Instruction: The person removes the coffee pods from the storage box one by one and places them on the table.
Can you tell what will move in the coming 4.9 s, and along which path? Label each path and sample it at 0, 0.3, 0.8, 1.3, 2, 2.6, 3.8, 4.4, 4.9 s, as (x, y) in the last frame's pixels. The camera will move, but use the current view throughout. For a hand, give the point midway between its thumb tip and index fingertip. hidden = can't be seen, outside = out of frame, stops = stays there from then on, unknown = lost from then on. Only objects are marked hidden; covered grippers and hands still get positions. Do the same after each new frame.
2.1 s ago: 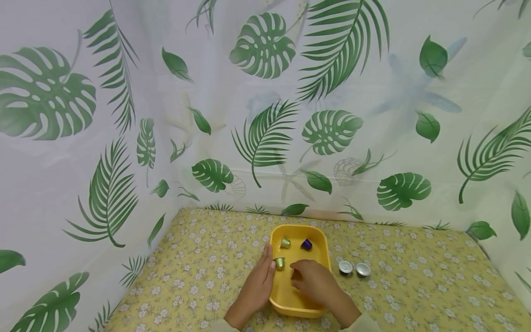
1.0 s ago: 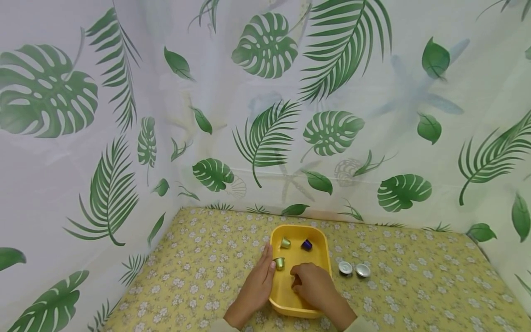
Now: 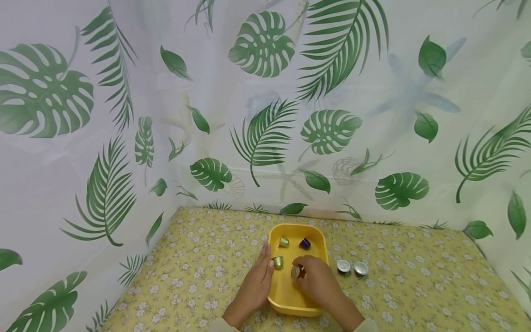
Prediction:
brown coffee pod with foil lid: (297, 272) (301, 271) (305, 271) (311, 272) (318, 271) (325, 271) (344, 272) (354, 277) (363, 275)
right hand: (299, 264) (302, 264) (306, 263) (311, 263) (318, 262) (324, 262) (342, 262) (352, 266) (361, 266)

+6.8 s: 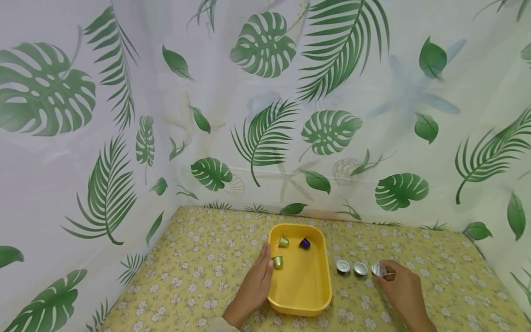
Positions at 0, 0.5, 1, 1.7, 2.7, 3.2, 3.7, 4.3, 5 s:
right hand: (376, 262) (374, 264) (373, 263) (375, 263) (366, 252) (345, 242) (325, 237) (311, 238) (299, 239)

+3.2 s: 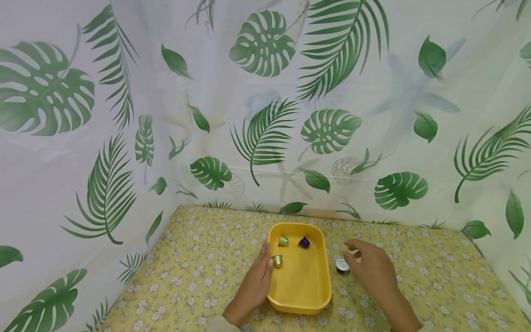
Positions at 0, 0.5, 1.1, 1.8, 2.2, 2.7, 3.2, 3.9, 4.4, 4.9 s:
right hand: (344, 241) (325, 236) (311, 237) (298, 238) (292, 246) (285, 246) (283, 250) (281, 252) stops

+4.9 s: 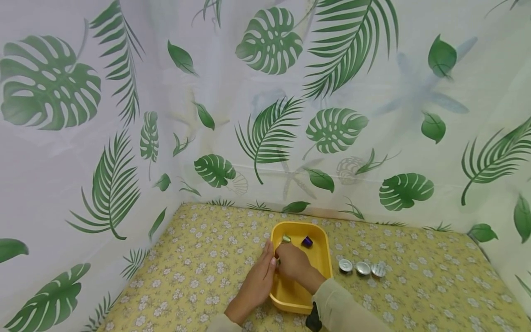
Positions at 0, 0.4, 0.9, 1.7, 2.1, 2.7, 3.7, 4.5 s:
green coffee pod: (278, 261) (280, 264) (286, 263) (293, 266) (295, 267) (301, 268) (329, 272) (347, 273)
right hand: (285, 254) (289, 258) (291, 256) (296, 260) (299, 261) (303, 262) (328, 264) (345, 265)

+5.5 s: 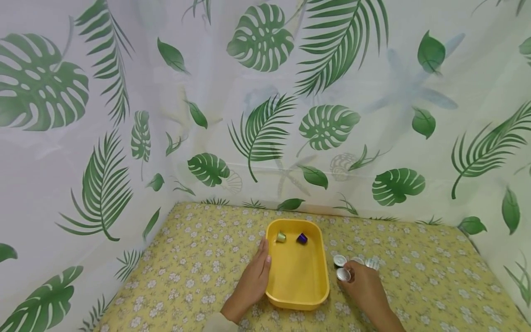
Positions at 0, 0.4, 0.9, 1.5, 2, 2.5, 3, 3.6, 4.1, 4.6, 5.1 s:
right hand: (342, 268) (341, 269) (341, 269) (344, 270) (346, 261) (331, 248) (322, 240) (310, 236) (306, 236) stops

